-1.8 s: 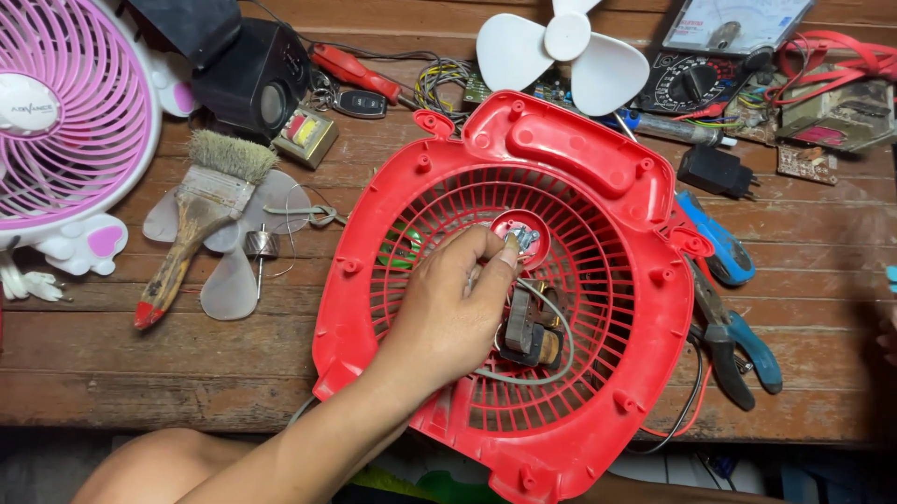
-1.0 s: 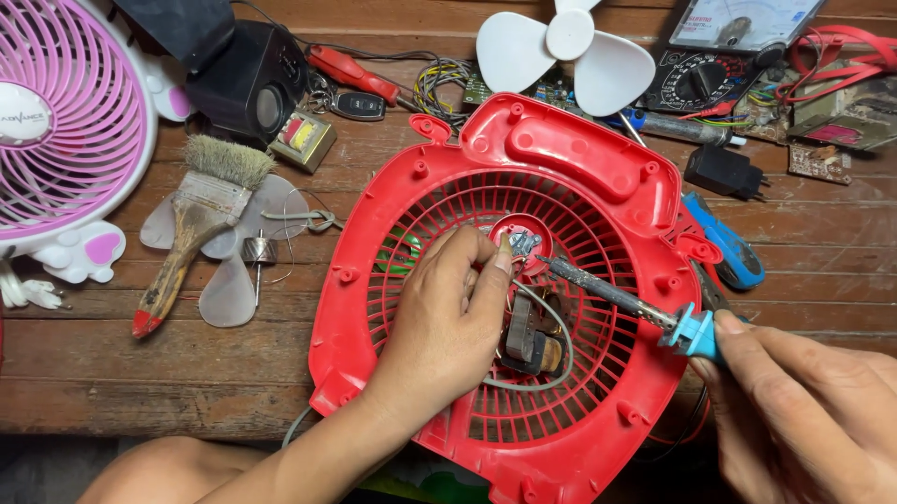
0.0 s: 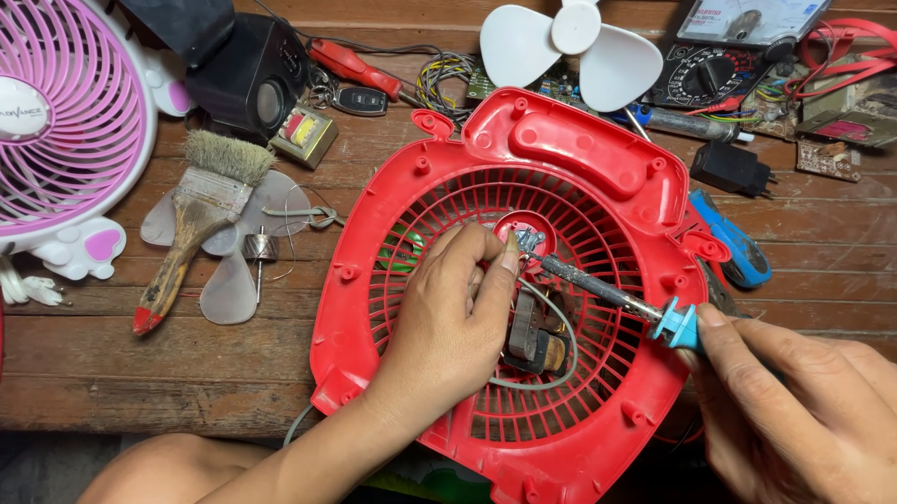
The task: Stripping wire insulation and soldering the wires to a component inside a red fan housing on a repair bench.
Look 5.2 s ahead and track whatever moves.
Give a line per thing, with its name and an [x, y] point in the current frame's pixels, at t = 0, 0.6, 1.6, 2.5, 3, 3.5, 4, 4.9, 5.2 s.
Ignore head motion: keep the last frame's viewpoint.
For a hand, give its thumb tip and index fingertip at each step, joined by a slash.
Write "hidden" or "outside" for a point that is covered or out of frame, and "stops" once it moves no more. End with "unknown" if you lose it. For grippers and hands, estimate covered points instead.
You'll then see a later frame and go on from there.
soldering iron with light blue handle: [667, 321] [666, 321] [693, 323] [683, 320] [675, 321] [675, 321] [681, 316] [710, 323] [700, 332]
left hand: [513, 250]/[497, 285] [513, 258]/[514, 272] [508, 251]/[510, 272] [512, 254]/[513, 268] [512, 251]/[514, 270] [510, 249]/[515, 278] [504, 251]/[515, 280] [509, 261]/[514, 269] [512, 265]/[515, 269]
right hand: [692, 344]/[703, 308] [718, 372]/[701, 320] [738, 359]/[735, 313] [707, 350]/[724, 313] [709, 357]/[711, 317] [709, 359]/[711, 319] [699, 348]/[719, 310] [737, 342]/[751, 310] [723, 352]/[738, 318]

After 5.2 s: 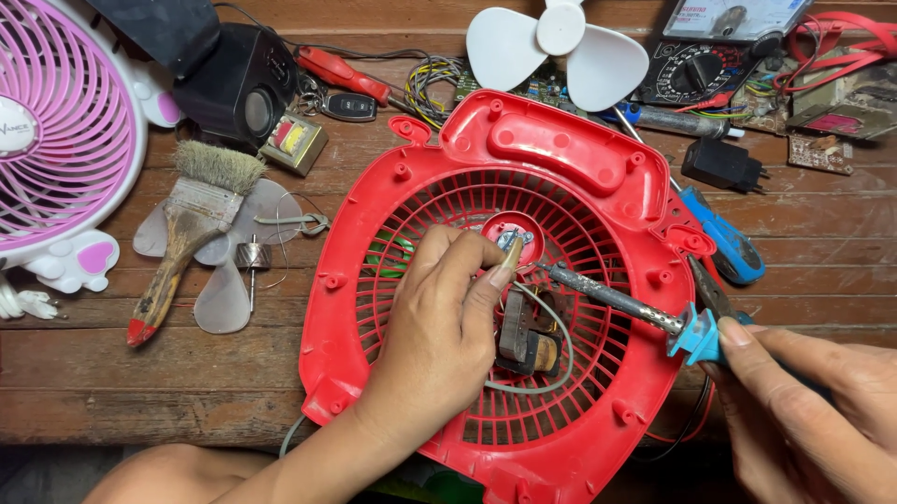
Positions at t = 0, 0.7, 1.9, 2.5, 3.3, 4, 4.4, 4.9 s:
soldering iron with light blue handle: [687, 332] [705, 325] [689, 300] [639, 292] [631, 291] hidden hidden outside
left hand: [498, 269]/[502, 272] [498, 268]/[501, 274] [485, 257]/[487, 277] [478, 259]/[489, 265] [480, 259]/[492, 271] [485, 250]/[493, 280] [496, 268]/[503, 280] [515, 294]/[522, 295]
right hand: [710, 351]/[723, 317] [727, 350]/[745, 318] [728, 312]/[730, 283] [700, 322]/[669, 282] [689, 334]/[664, 282] unknown

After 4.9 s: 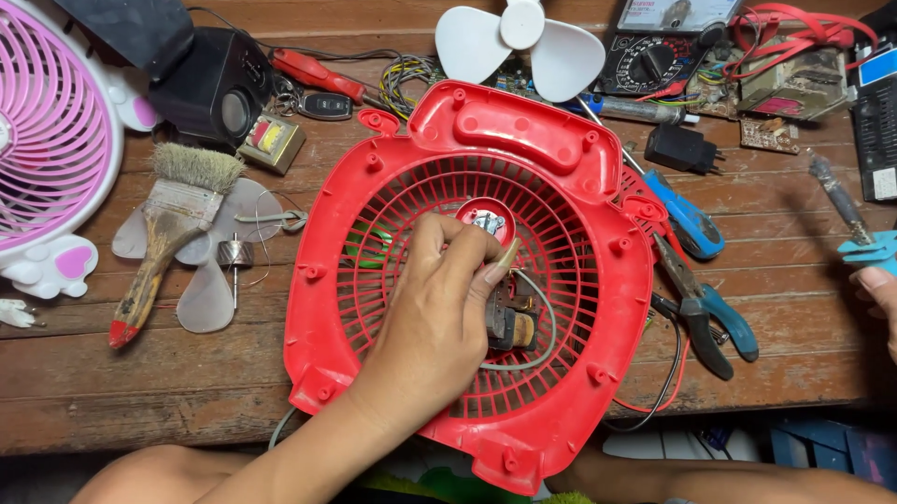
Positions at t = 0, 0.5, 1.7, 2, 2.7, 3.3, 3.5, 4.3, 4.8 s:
soldering iron with light blue handle: [866, 244] hidden [662, 297] [659, 297] [659, 296] [659, 295] [656, 299] [675, 290] [647, 295]
left hand: [490, 267]/[496, 268] [469, 286]/[487, 274] [464, 293]/[493, 269] [465, 295]/[493, 269] [461, 298]/[490, 267] [460, 302]/[490, 270] [463, 295]/[489, 273] [479, 260]/[484, 262] [476, 255]/[480, 258]

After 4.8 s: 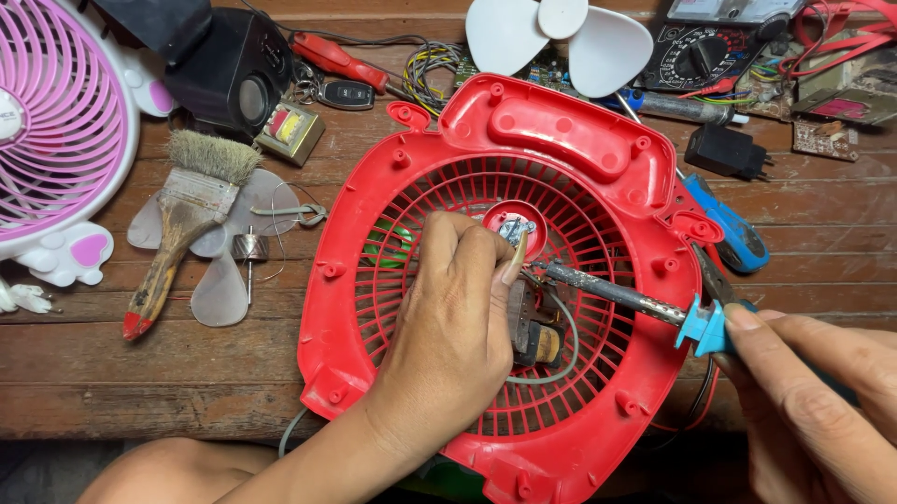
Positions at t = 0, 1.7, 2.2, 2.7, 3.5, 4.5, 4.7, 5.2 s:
soldering iron with light blue handle: [692, 322] [695, 299] [805, 261] [884, 271] [865, 281] stops
needle-nose pliers with blue and black grips: [719, 288] [719, 288] [719, 288] [719, 288] [719, 288] [725, 268] [679, 258] [657, 247]
left hand: [502, 266]/[506, 269] [492, 237]/[490, 276] [485, 238]/[497, 260] [496, 249]/[502, 277] [506, 255]/[509, 278] [493, 260]/[508, 275] stops
right hand: [736, 344]/[731, 312] [725, 319]/[732, 296] [846, 290]/[819, 246] [890, 299]/outside [722, 343]/[755, 290] [766, 264]/[695, 215] [707, 261]/[636, 206] [681, 235]/[619, 200]

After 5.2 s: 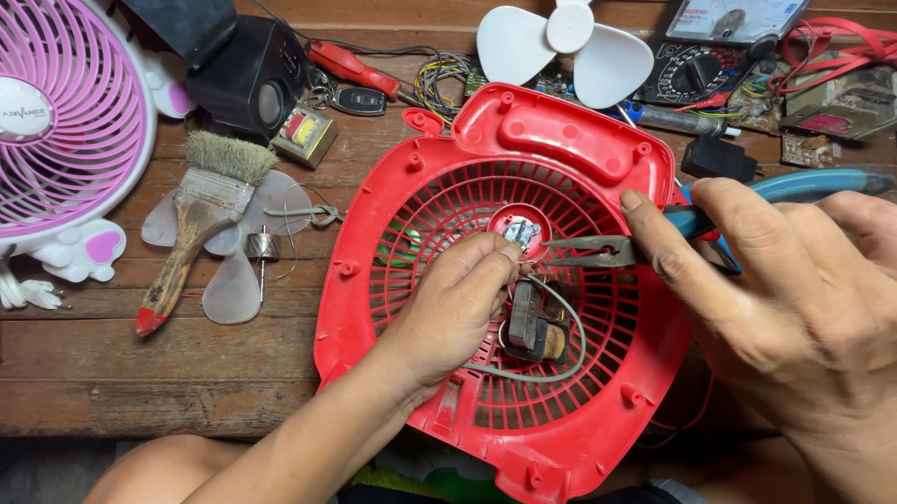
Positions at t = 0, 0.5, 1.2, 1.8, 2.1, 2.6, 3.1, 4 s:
needle-nose pliers with blue and black grips: [664, 241] [646, 251] [663, 261] [633, 286] [690, 226] [672, 303] [725, 287] [650, 286]
left hand: [509, 261]/[518, 280] [510, 257]/[512, 284] [521, 253]/[515, 272] [522, 255]/[515, 274] [490, 249]/[483, 276] [495, 237]/[503, 261] [488, 237]/[504, 256] [514, 270]/[501, 284]
right hand: [687, 229]/[629, 198] [671, 245]/[613, 206] [667, 239]/[630, 205] [657, 324]/[660, 298] [669, 245]/[707, 253] [637, 317]/[701, 260] [654, 293]/[722, 317] [634, 317]/[676, 314]

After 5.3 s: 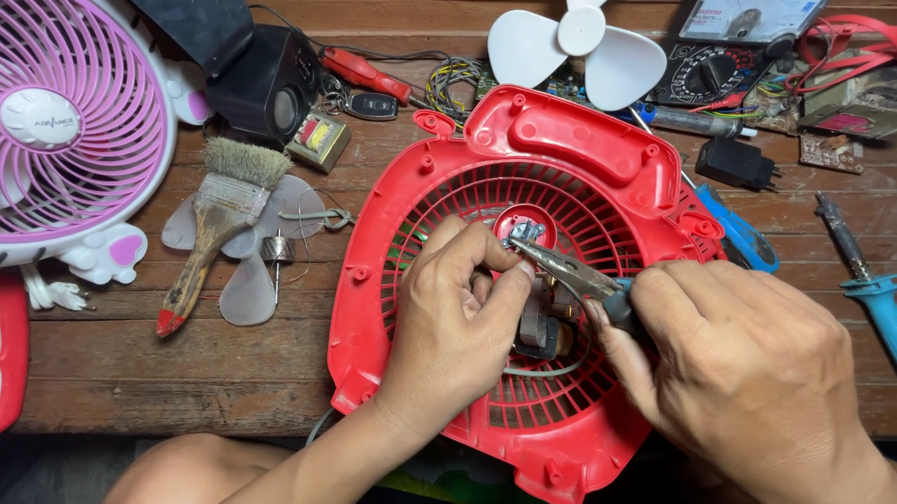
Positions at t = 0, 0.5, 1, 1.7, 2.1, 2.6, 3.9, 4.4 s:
needle-nose pliers with blue and black grips: [614, 295] [687, 278] [686, 271] [678, 262] [660, 274] [657, 276] [670, 277] [716, 291]
left hand: [516, 272]/[506, 290] [532, 252]/[511, 278] [539, 249]/[523, 283] [538, 272]/[550, 268] [533, 276]/[545, 272] [535, 283]/[548, 278] [541, 287]/[560, 291] [540, 256]/[548, 279]
right hand: [600, 311]/[671, 343] [655, 278]/[722, 312] [649, 278]/[713, 296] [660, 274]/[703, 278] [630, 289]/[692, 293] [632, 266]/[697, 290] [657, 292]/[707, 280] [664, 310]/[745, 319]

